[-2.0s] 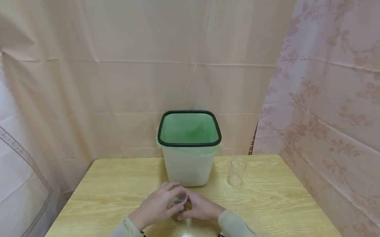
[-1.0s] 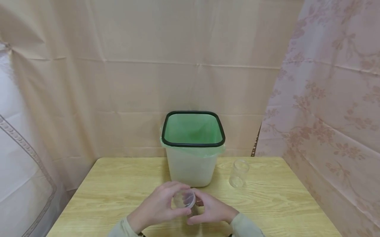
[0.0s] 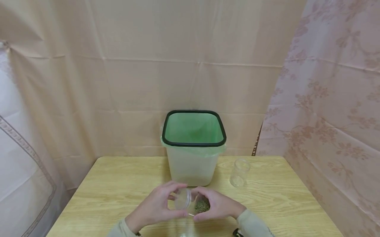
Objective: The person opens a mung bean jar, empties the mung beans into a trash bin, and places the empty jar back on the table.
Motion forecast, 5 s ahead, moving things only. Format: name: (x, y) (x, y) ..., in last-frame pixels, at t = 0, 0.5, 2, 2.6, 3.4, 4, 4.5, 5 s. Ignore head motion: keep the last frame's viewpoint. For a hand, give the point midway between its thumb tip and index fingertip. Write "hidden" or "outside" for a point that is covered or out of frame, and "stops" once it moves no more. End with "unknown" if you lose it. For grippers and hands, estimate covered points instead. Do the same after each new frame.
clear plastic jar lid: (183, 199) (184, 200) (186, 202) (186, 206) (186, 202) (182, 199) (182, 206) (183, 206)
left hand: (189, 199) (189, 199) (191, 202) (192, 206) (192, 199) (188, 198) (190, 207) (190, 207)

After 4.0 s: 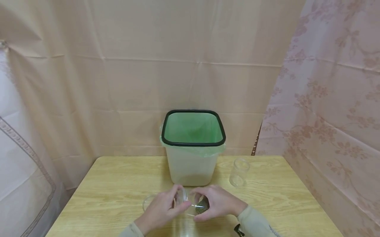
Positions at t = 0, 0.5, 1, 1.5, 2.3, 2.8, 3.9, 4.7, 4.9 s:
clear plastic jar lid: (182, 199) (182, 205) stops
left hand: (188, 197) (189, 206) (190, 207) (189, 206) (189, 210) (191, 207) (191, 207) (190, 205) (190, 209)

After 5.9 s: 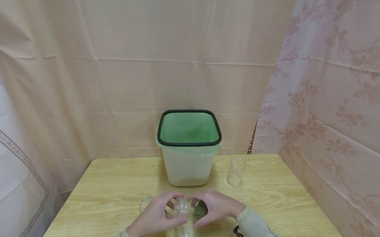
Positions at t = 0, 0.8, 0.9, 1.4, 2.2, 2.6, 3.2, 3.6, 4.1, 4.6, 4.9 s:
clear plastic jar lid: (180, 208) (180, 205) (180, 205) (180, 203) (177, 202) (177, 202) (176, 203) (174, 202) (172, 201) (165, 198) (163, 197)
left hand: (186, 207) (186, 204) (185, 204) (184, 202) (181, 201) (182, 201) (181, 202) (179, 201) (177, 201) (172, 197) (170, 197)

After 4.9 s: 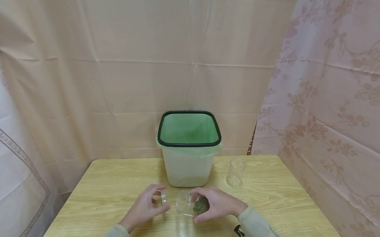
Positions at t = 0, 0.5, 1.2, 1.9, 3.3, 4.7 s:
clear plastic jar lid: (163, 197) (159, 198) (155, 196) (153, 193) stops
left hand: (169, 197) (165, 197) (162, 195) (155, 192) (154, 192) (156, 189)

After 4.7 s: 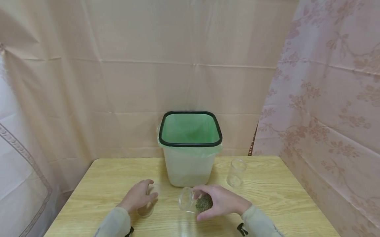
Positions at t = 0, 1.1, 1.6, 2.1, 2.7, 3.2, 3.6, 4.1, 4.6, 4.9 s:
clear mung bean jar: (195, 201) (198, 187) (201, 176) (206, 167) (211, 148) (215, 136) (217, 128) (218, 121) (218, 120) (218, 118)
left hand: (156, 188) (161, 162) (160, 150) (159, 141) (161, 131) (164, 131) stops
right hand: (195, 203) (197, 189) (200, 180) (205, 169) (209, 152) (213, 139) (216, 131) (218, 124) (220, 121) (219, 119)

